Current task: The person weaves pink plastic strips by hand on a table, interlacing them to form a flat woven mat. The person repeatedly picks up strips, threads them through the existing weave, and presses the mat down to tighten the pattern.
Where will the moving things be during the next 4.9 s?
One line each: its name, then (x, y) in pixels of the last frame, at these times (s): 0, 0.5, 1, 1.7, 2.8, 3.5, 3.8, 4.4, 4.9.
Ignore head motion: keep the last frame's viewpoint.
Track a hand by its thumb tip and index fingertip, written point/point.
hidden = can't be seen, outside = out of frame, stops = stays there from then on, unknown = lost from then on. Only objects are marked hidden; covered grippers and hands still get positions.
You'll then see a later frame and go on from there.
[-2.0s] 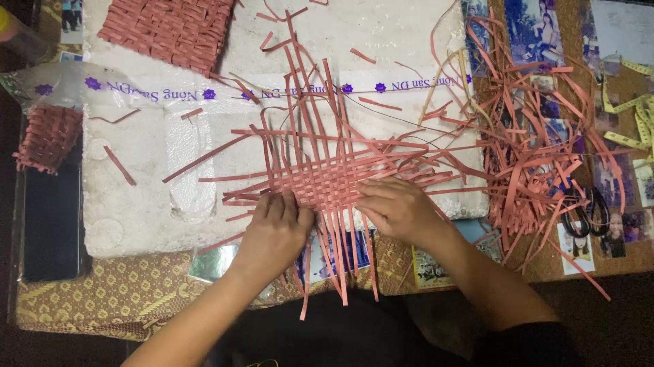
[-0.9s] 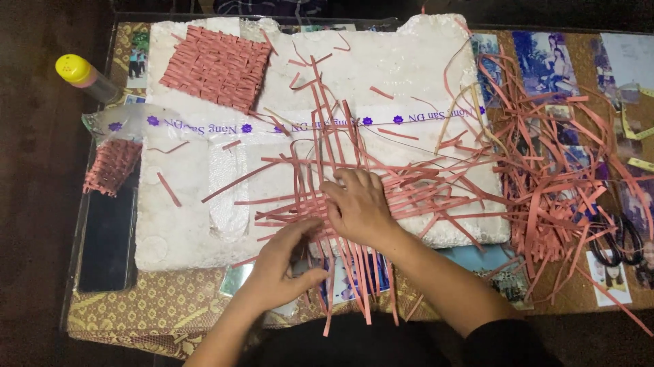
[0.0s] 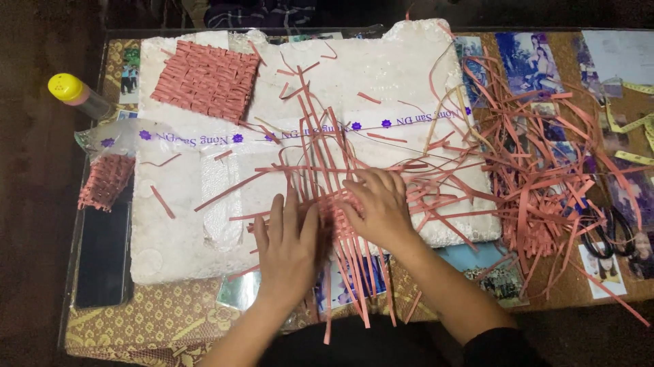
partly woven pink mat with long loose strip ends: (331, 218) (338, 209) (334, 207) (341, 210) (320, 215) stops
left hand: (307, 229)/(314, 207) (343, 217)/(331, 194) (343, 209)/(331, 199) (326, 224)/(326, 205) (275, 181)/(271, 171) (290, 172)/(290, 170) (293, 188)/(296, 180) (278, 190)/(282, 183) (276, 194)/(278, 199)
right hand: (342, 203)/(343, 183) (350, 199)/(353, 183) (351, 204)/(352, 189) (368, 187)/(364, 173) (325, 192)/(315, 168) (324, 192)/(315, 170) (322, 192)/(315, 170) (288, 175)/(283, 171) (287, 178)/(289, 177)

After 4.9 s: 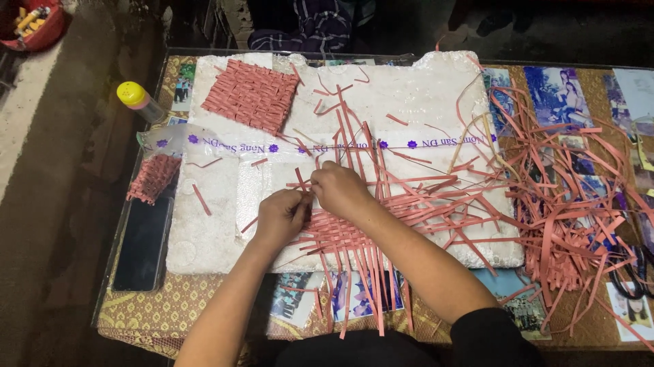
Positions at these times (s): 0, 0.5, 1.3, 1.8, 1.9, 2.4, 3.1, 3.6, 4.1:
left hand: (304, 202)/(306, 208) (304, 203)/(304, 210) (309, 200)/(306, 207) (312, 199)/(304, 205) (303, 196)/(299, 200) (320, 260)/(301, 243) (338, 264)/(310, 242) (334, 261)/(321, 245) (336, 261)/(319, 251)
right hand: (316, 189)/(318, 188) (317, 195)/(318, 189) (321, 185)/(324, 185) (340, 190)/(336, 183) (369, 192)/(364, 182) (366, 227)/(375, 199) (345, 215)/(346, 200) (309, 211)/(298, 211) (318, 213)/(314, 213)

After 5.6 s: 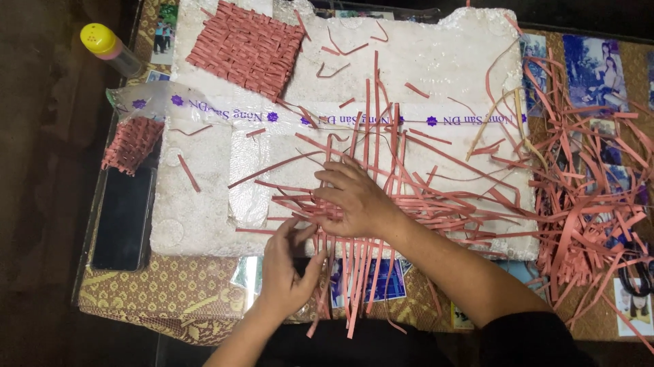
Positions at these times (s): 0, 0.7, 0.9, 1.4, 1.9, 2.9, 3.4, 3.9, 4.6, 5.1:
left hand: (326, 253)/(302, 219) (341, 240)/(346, 221) (334, 229)/(325, 208) (325, 224)/(321, 198) (325, 218)/(324, 187) stops
right hand: (318, 219)/(313, 196) (317, 214)/(317, 194) (322, 218)/(319, 195) (318, 218)/(319, 198) (344, 194)/(325, 186) (322, 153)/(317, 149) (313, 153)/(307, 147) (321, 152)/(317, 147) (318, 169)/(316, 167) (360, 183)/(357, 173)

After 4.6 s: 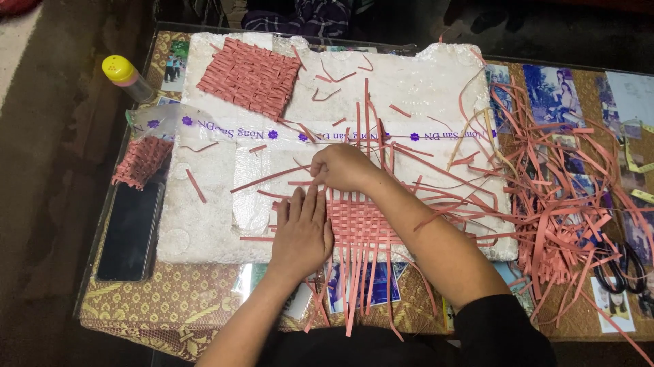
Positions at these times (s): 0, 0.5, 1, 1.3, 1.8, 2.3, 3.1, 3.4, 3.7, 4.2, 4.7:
partly woven pink mat with long loose strip ends: (346, 221) (347, 220) (351, 221) (352, 220) (351, 220) (350, 221) (352, 223) (354, 220) (360, 220) (362, 221) (356, 221)
left hand: (329, 222)/(322, 193) (328, 222)/(322, 193) (329, 222)/(323, 193) (332, 222)/(323, 196) (331, 223)/(323, 197) (329, 221)/(328, 192) (335, 221)/(336, 198) (336, 222)/(336, 198) (338, 223)/(337, 197) (353, 225)/(342, 200) (352, 225)/(341, 199)
right hand: (317, 179)/(315, 178) (355, 190)/(353, 182) (341, 205)/(348, 183) (340, 199)/(349, 182) (337, 201)/(348, 189) (343, 211)/(348, 193) (342, 213)/(347, 203) (366, 215)/(380, 188) (391, 205)/(389, 197) (396, 197)/(397, 200) (408, 196)/(410, 197)

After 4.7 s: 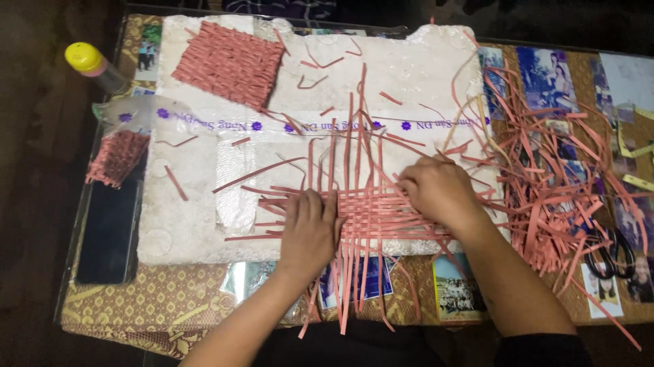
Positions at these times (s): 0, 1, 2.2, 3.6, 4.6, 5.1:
partly woven pink mat with long loose strip ends: (349, 214) (358, 212) (367, 212) (359, 210) stops
left hand: (345, 219)/(334, 192) (347, 218)/(340, 191) (349, 216)/(345, 190) (369, 210)/(361, 189) (369, 213)/(360, 194) (370, 212)/(379, 190)
right hand: (402, 187)/(405, 188) (396, 187)/(396, 193) (423, 233)/(420, 228) (384, 203)/(378, 187) (381, 204)/(375, 192) (397, 216)/(392, 208)

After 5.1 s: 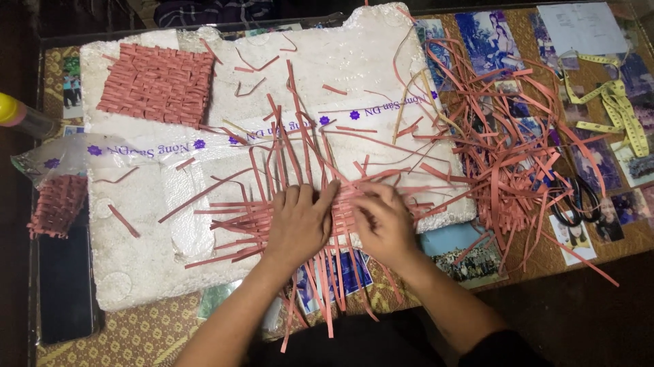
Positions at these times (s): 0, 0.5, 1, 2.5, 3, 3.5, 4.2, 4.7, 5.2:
partly woven pink mat with long loose strip ends: (316, 210) (311, 214) (308, 215) stops
left hand: (328, 210)/(333, 186) (335, 212)/(348, 187) (336, 212)/(352, 188) (357, 216)/(343, 183) (364, 228)/(344, 184) stops
right hand: (354, 209)/(347, 202) (387, 240)/(388, 225) (379, 240)/(383, 229) (361, 249)/(359, 242) (378, 245)/(368, 228) (362, 266)/(358, 259) (384, 257)/(380, 249) (388, 252)/(384, 235) (366, 256)/(378, 237)

